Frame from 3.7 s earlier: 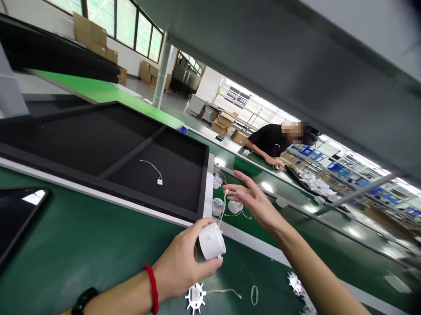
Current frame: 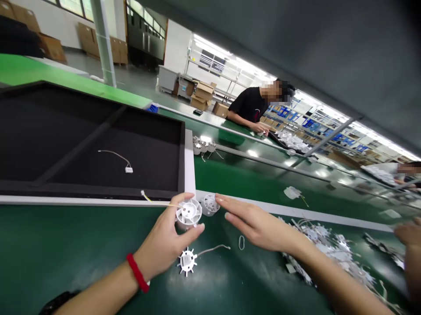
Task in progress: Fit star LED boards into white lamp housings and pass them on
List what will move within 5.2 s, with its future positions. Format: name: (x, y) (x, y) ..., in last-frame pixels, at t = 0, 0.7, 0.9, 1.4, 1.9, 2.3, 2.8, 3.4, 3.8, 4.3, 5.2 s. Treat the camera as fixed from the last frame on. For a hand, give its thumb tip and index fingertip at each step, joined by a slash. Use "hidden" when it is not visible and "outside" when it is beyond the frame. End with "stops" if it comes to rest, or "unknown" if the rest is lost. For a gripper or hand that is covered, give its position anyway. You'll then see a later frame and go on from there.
white round lamp housing with yellow wire: (188, 214) (216, 252) (220, 258) (215, 275) (210, 247) (205, 245) (198, 230) (191, 225) (189, 223) (182, 215) (189, 220)
white round lamp housing with yellow wire: (209, 205) (211, 214) stops
star LED board with wire: (187, 261) (187, 261) (187, 261) (187, 261) (187, 261) (187, 261) (187, 261) (187, 261) (187, 261) (187, 261) (227, 254)
white round lamp housing with yellow wire: (291, 192) (291, 192) (291, 192) (291, 192) (291, 192) (291, 192) (291, 192) (245, 182) (233, 154) stops
left hand: (199, 222)/(192, 197) (198, 261)/(223, 233) (204, 270)/(225, 234) (212, 290)/(226, 235) (211, 257)/(224, 242) (210, 256)/(209, 241) (204, 240)/(200, 221) (204, 230)/(192, 216) (202, 228)/(190, 216) (200, 223)/(187, 200) (200, 229)/(197, 203)
right hand: (227, 216)/(214, 201) (214, 272)/(223, 243) (222, 283)/(230, 248) (219, 292)/(213, 275) (227, 279)/(219, 282) (217, 288)/(210, 288) (220, 261)/(208, 257) (234, 192)/(236, 191) (222, 185)/(223, 180) (206, 257)/(203, 244) (225, 264)/(224, 248)

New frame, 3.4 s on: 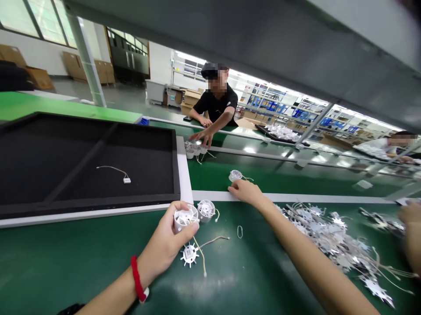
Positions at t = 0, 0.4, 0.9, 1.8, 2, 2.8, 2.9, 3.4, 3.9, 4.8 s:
white round lamp housing with yellow wire: (186, 220) (184, 218) (176, 212) (184, 216) (199, 235) (205, 242) (205, 243) (205, 243) (205, 241) (198, 226)
star LED board with wire: (189, 255) (189, 255) (189, 255) (221, 240) (214, 242) (208, 241) (208, 241) (207, 243) (205, 239) (196, 223)
white round lamp housing with yellow wire: (236, 177) (221, 153) (221, 153) (221, 153) (221, 153) (221, 153) (221, 153) hidden hidden hidden
left hand: (197, 221)/(187, 212) (196, 220)/(186, 212) (193, 216)/(180, 198) (196, 222)/(190, 200) (208, 247)/(207, 215) (213, 252)/(214, 221) (212, 253)/(215, 222) (216, 253)/(217, 226) (217, 251)/(217, 227) (214, 236)/(203, 213)
right hand: (228, 188)/(231, 187) (216, 183)/(217, 179) (205, 248)/(202, 237) (220, 249)/(218, 235) (213, 252)/(214, 234) (207, 250)/(209, 233) (208, 250)/(209, 234) (206, 251)/(209, 236) (211, 249)/(207, 241) (211, 244)/(206, 251)

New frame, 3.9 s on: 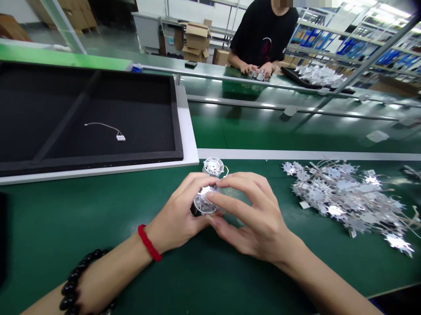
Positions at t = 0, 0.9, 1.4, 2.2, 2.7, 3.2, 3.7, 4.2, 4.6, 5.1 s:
white round lamp housing with yellow wire: (207, 200) (198, 184) (198, 184) (193, 183) (187, 183) (181, 182) (175, 182) (168, 181) stops
white round lamp housing with yellow wire: (213, 167) (213, 167) (213, 167) (213, 167) (213, 167) (213, 169) (209, 194) (199, 195) (197, 190) (197, 187)
star LED board with wire: (207, 198) (199, 180) (199, 179) (195, 181) (189, 181) hidden hidden hidden hidden hidden
left hand: (223, 208)/(223, 185) (219, 193)/(206, 170) (220, 192)/(208, 172) (203, 174)/(201, 170) (195, 173)/(194, 173) (194, 184)/(202, 185) (220, 206)/(211, 173) (217, 198)/(215, 175) (211, 195)/(211, 183) (222, 208)/(204, 178)
right hand: (215, 207)/(210, 200) (215, 201)/(210, 208) (217, 203)/(208, 194) (214, 205)/(202, 189) (209, 202)/(201, 198) (219, 186)/(211, 168) (233, 187)/(216, 165) (236, 229)/(214, 193) (228, 271)/(194, 238) (234, 263)/(200, 233)

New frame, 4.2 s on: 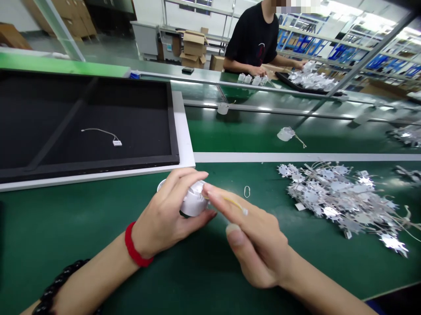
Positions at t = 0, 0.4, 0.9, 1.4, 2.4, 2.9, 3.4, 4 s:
white round lamp housing with yellow wire: (194, 199) (191, 194) (192, 191) (199, 183) (206, 185) (203, 188) (200, 190) (194, 185)
left hand: (211, 202)/(208, 179) (204, 199)/(204, 187) (216, 212)/(198, 182) (202, 181)/(196, 171) (202, 188)/(201, 179) (210, 194)/(201, 183) (213, 201)/(206, 189) (207, 190)/(198, 179)
right hand: (228, 232)/(205, 197) (219, 275)/(187, 242) (224, 267)/(192, 237) (225, 196)/(220, 194) (217, 192)/(220, 218) (206, 212)/(203, 230) (210, 209)/(205, 216) (261, 171)/(254, 169)

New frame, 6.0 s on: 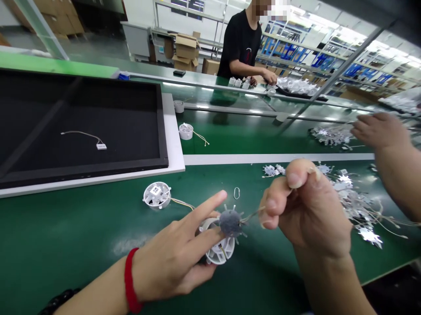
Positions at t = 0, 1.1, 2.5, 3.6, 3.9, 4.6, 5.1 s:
white round lamp housing with yellow wire: (217, 241) (210, 239) (206, 239) (200, 218) stops
star LED board with wire: (230, 222) (229, 201) (236, 213) (211, 215) stops
left hand: (206, 254)/(235, 231) (214, 267)/(228, 216) (208, 265)/(227, 215) (210, 231)/(217, 193) (217, 238)/(224, 194) (218, 233)/(220, 191) (220, 233)/(226, 196)
right hand: (309, 170)/(299, 189) (257, 178)/(257, 153) (233, 207)/(219, 208) (213, 212)/(205, 200) (211, 209)/(203, 198) stops

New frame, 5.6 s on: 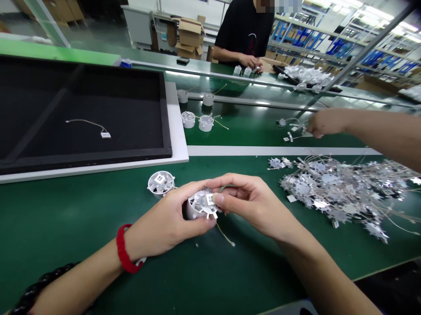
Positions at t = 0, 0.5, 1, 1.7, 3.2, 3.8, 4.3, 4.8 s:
white round lamp housing with yellow wire: (200, 207) (199, 202) (199, 201) (201, 201) (198, 191) (195, 185) stops
star LED board with wire: (209, 204) (206, 205) (204, 202) (204, 199) (198, 186) (194, 176) (192, 176) (194, 178)
left hand: (217, 217)/(223, 185) (216, 218)/(213, 175) (217, 221)/(214, 171) (218, 225)/(212, 167) (215, 209)/(209, 167) (199, 183)/(200, 161) (201, 176)/(197, 160) (206, 185)/(203, 163)
right hand: (210, 198)/(203, 189) (206, 223)/(197, 190) (203, 223)/(201, 189) (205, 213)/(199, 185) (211, 201)/(215, 211) (211, 197)/(208, 203) (217, 187)/(216, 193) (220, 186)/(219, 197)

